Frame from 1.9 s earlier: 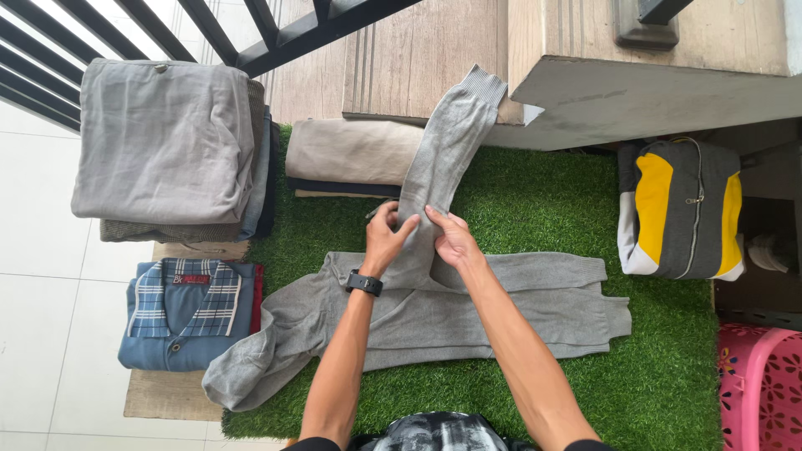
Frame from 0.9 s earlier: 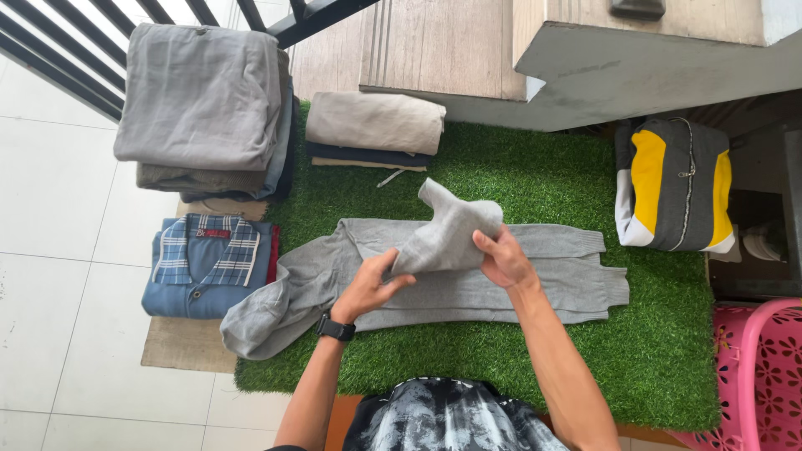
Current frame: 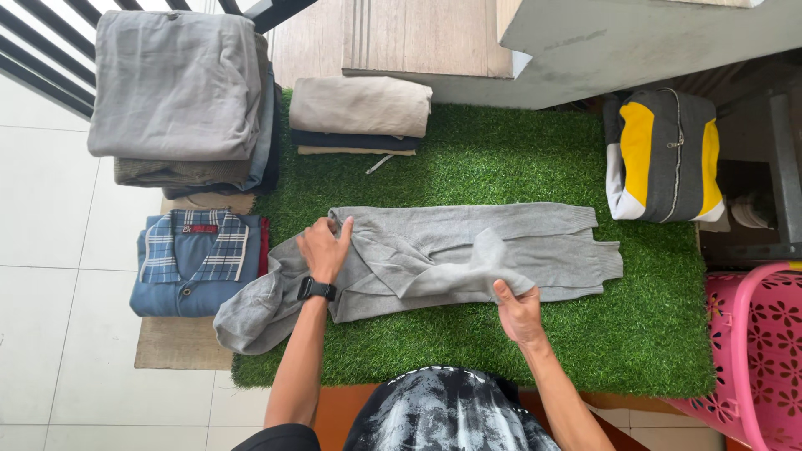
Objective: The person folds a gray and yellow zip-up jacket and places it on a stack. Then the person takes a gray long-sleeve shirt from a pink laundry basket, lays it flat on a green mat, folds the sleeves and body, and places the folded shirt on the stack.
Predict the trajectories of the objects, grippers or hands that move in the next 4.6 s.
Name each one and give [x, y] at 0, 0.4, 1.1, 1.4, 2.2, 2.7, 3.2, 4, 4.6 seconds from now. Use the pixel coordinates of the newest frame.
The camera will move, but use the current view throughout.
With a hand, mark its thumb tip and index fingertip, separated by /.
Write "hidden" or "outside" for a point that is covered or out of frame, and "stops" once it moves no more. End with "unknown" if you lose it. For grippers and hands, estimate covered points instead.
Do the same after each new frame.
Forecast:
gray hooded long-sleeve shirt: [426, 261] [427, 261] [431, 262] [438, 260] [445, 262] [442, 253] [436, 251] stops
left hand: [351, 223]/[336, 226] [348, 219]/[333, 199] [433, 317]/[419, 304] [423, 314]/[419, 297] [386, 276]/[389, 270] [374, 258]/[377, 251] [384, 231]/[384, 223] [376, 230]/[369, 215] [360, 220]/[343, 213]
right hand: [498, 285]/[492, 279] [464, 306]/[460, 290] [510, 286]/[500, 275] [554, 281]/[557, 262] [579, 283]/[565, 270] [589, 272]/[579, 253] [592, 252]/[587, 235] [596, 244]/[593, 235] [588, 241]/[603, 234]

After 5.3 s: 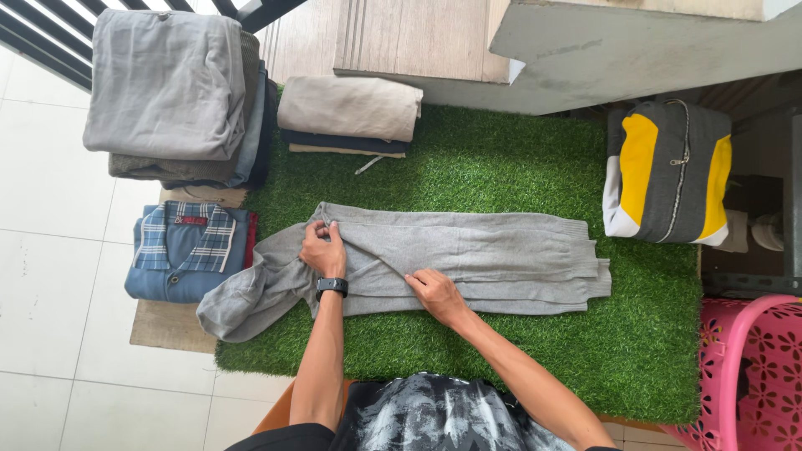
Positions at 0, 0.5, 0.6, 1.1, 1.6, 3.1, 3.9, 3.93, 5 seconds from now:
gray hooded long-sleeve shirt: [409, 259] [419, 264] [421, 263] [428, 263] [419, 258] [378, 276] [396, 282] [397, 282] [406, 280]
left hand: [334, 223]/[323, 223] [375, 230]/[346, 211] [373, 230]/[345, 210] [415, 252]/[391, 226] [397, 268]/[381, 245] [183, 300]/[184, 295] [189, 279]/[188, 249] [189, 277]/[190, 253] [196, 271]/[181, 259]
right hand: [414, 286]/[409, 278] [470, 265]/[493, 233] [486, 266]/[509, 234] [549, 255]/[574, 233] [547, 247]/[569, 228] [299, 304]/[302, 273] [331, 295]/[332, 291] [329, 299]/[330, 294] [321, 318]/[352, 276]

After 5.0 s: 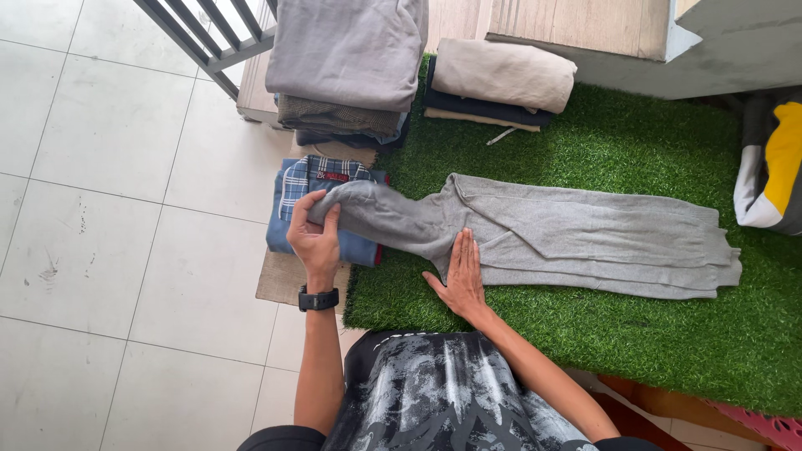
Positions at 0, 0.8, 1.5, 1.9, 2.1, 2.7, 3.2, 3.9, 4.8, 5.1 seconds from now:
gray hooded long-sleeve shirt: [541, 234] [544, 232] [569, 237] [578, 239] [574, 241] [580, 239] [588, 238] [583, 240] [571, 232] [580, 233]
left hand: [337, 205]/[324, 192] [352, 206]/[343, 193] [505, 259]/[520, 222] [468, 248]/[475, 224] [441, 246]/[444, 227] [472, 259]/[464, 220] [456, 254]/[457, 219] [479, 252]/[468, 209] [464, 244]/[453, 206] [489, 237]/[477, 207]
right hand: [424, 273]/[462, 233] [413, 246]/[433, 207] [519, 243]/[511, 200] [523, 243]/[528, 211] [547, 232]/[557, 202] [561, 229]/[570, 210] [544, 231]/[542, 209] [562, 241]/[565, 221] [582, 236]/[580, 229] [534, 231]/[543, 209]

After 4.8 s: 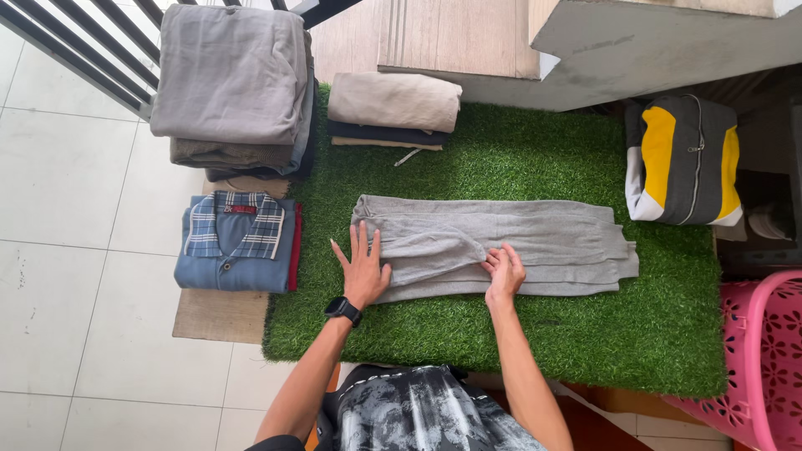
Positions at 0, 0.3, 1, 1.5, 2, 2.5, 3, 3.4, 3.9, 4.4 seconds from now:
left hand: [389, 266]/[376, 230] [410, 257]/[397, 229] [379, 261]/[368, 235] [366, 292]/[350, 282] [354, 287]/[345, 278] [417, 264]/[396, 238] [408, 244]/[391, 227] [389, 213]/[367, 192] [458, 232]/[438, 207] [456, 234]/[439, 210]
right hand: [503, 248]/[502, 241] [450, 248]/[456, 226] [454, 249]/[459, 226] [451, 251]/[467, 225] [457, 276]/[478, 244] [465, 292]/[465, 267] [471, 268]/[472, 264] [476, 259]/[485, 233] [534, 237]/[551, 216] [598, 255]/[625, 261]

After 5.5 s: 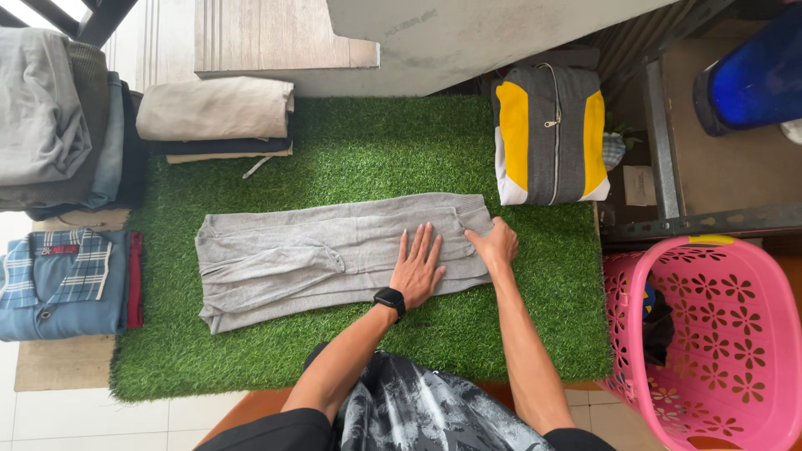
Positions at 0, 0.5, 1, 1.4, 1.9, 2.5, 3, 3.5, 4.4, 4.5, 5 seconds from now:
gray hooded long-sleeve shirt: [353, 257] [353, 255] [335, 257] [323, 259] [322, 261] [321, 258] [320, 258] [323, 261] [317, 260] [315, 257] [297, 257]
left hand: [444, 266]/[437, 234] [440, 252]/[436, 240] [425, 221]/[434, 236] [401, 222]/[412, 242] [408, 245]/[408, 238] [404, 241]/[402, 231] [414, 250]/[403, 230] [407, 243]/[387, 219] [402, 257]/[393, 238] [397, 259]/[391, 243] [385, 243]/[380, 232]
right hand: [467, 234]/[494, 219] [478, 232]/[481, 224] [441, 238]/[443, 230] [400, 265]/[407, 233] [450, 254]/[452, 246] [446, 256]/[445, 252] [437, 261]/[444, 248] [446, 251]/[447, 247] [417, 256]/[421, 239] [413, 255]/[416, 237] [374, 269]/[386, 239]

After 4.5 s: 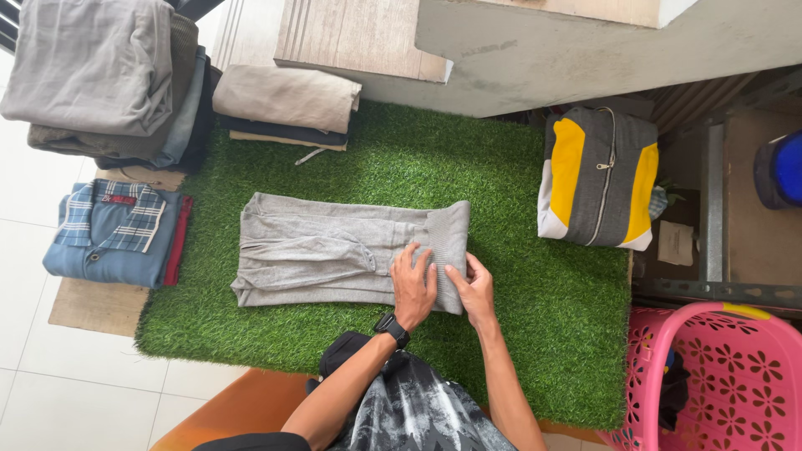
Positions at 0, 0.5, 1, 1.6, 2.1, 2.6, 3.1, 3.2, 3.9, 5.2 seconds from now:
gray hooded long-sleeve shirt: [352, 253] [336, 249] [329, 247] [320, 247] [315, 247] [316, 252] [313, 256] [315, 255] [324, 262] [250, 257]
left hand: [432, 268]/[427, 252] [424, 250]/[418, 239] [387, 246]/[389, 237] [339, 243]/[340, 231] [326, 245]/[325, 230] [323, 246]/[323, 233] [321, 252]/[318, 238] [323, 251]/[319, 238] [331, 260]/[323, 248] [237, 260]/[260, 248]
right hand: [447, 268]/[453, 250] [408, 274]/[424, 247] [388, 286]/[394, 262] [364, 277]/[376, 239] [357, 293]/[366, 247] [372, 269]/[399, 232] [371, 273]/[396, 243] [374, 270]/[396, 248] [397, 266]/[395, 263] [222, 299]/[240, 259]

